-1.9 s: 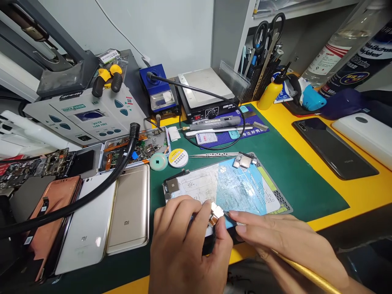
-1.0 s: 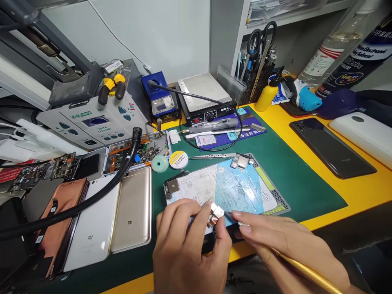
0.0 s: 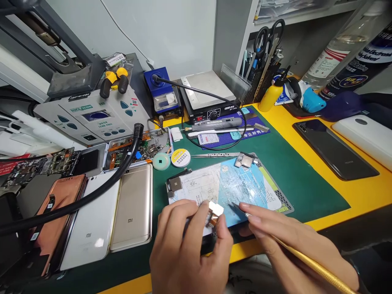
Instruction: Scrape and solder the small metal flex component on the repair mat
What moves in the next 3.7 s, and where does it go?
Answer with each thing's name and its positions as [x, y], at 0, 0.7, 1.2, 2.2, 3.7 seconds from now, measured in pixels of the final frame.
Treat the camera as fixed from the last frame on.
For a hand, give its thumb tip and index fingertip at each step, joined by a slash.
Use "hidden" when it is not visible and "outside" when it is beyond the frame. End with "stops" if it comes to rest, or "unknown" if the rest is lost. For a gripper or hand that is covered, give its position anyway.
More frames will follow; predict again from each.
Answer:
gold-handled scalpel: [303, 258] [319, 222] [331, 222] [344, 227] [331, 215]
small metal component with orange flex cable: [215, 212] [205, 206] [209, 207] stops
left hand: [210, 215]/[210, 204] [202, 213]/[201, 196] [223, 223]/[227, 200] [234, 232]/[233, 204] [219, 225]/[206, 189]
right hand: [259, 225]/[246, 221] [261, 204]/[255, 197] [274, 205]/[263, 197] [282, 205]/[267, 199] [285, 202]/[265, 194]

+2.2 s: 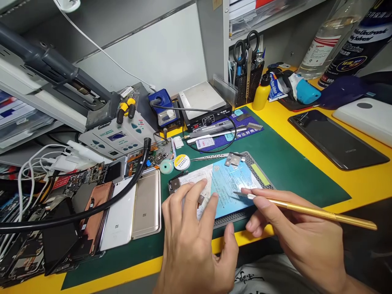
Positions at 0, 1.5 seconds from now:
gold-handled scalpel: [305, 210] [301, 201]
left hand: [222, 221]/[220, 197] [208, 215]/[195, 186]

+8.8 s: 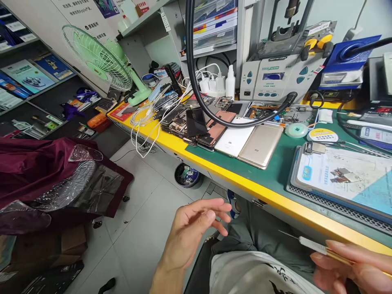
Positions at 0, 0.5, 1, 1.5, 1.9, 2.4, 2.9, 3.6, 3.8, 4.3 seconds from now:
gold-handled scalpel: hidden hidden hidden [273, 195] [285, 210] [289, 209] [287, 210] [287, 210] [288, 211] [288, 216]
left hand: [216, 211]/[223, 202] [189, 190]/[214, 190] [173, 194]/[213, 193] [169, 196]/[215, 202] [207, 213]/[216, 202] [205, 217]/[213, 221] [197, 211]/[199, 221] [209, 215]/[200, 217] [211, 215]/[202, 216] [212, 207]/[206, 227]

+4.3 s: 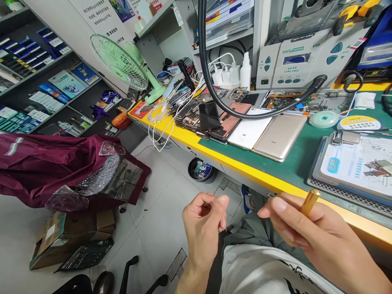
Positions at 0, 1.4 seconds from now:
gold-handled scalpel: [306, 207] [276, 195]
right hand: [269, 201]/[261, 217] [248, 183]/[241, 186]

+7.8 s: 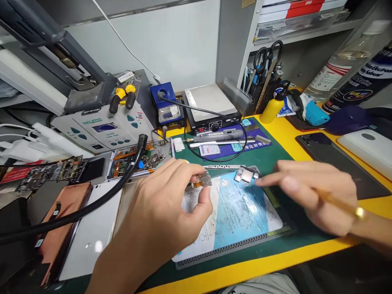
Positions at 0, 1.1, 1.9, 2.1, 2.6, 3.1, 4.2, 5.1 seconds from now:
gold-handled scalpel: [328, 198] [314, 199] [280, 228] [280, 228] [281, 228] [282, 229] [288, 231] [282, 175]
small metal component with orange flex cable: [203, 180] [214, 195] hidden hidden hidden hidden hidden [220, 202]
left hand: [201, 185]/[205, 178] [206, 194]/[210, 195] [204, 198]/[211, 197] [205, 200]/[212, 198] [206, 196]/[212, 195] [207, 197]/[211, 199] [209, 199]/[210, 204] [216, 202]/[215, 207]
right hand: [276, 179]/[261, 186] [337, 190]/[265, 190] [266, 221]/[236, 214] [265, 222]/[237, 215] [265, 221]/[237, 215] [265, 219]/[236, 214] [266, 219]/[237, 218] [252, 188]/[243, 189]

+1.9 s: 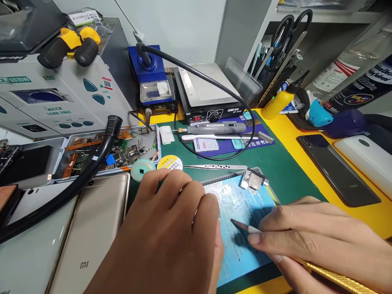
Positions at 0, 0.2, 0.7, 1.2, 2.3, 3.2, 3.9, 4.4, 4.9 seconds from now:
gold-handled scalpel: [318, 270] [318, 270] [318, 269] [322, 272] [329, 275] [320, 193] [365, 209] outside outside
left hand: [202, 214]/[213, 213] [204, 217]/[213, 214] [206, 212]/[213, 210] [208, 214]/[212, 216] [211, 216]/[211, 223] [220, 222]/[217, 226] [234, 240]/[254, 268] unknown
right hand: [283, 247]/[254, 247] [283, 247]/[254, 247] [281, 246]/[254, 246] [282, 244]/[253, 246] [283, 243]/[254, 251] [274, 207]/[257, 204] [316, 221]/[286, 214] [349, 175]/[311, 166] [356, 173]/[303, 164]

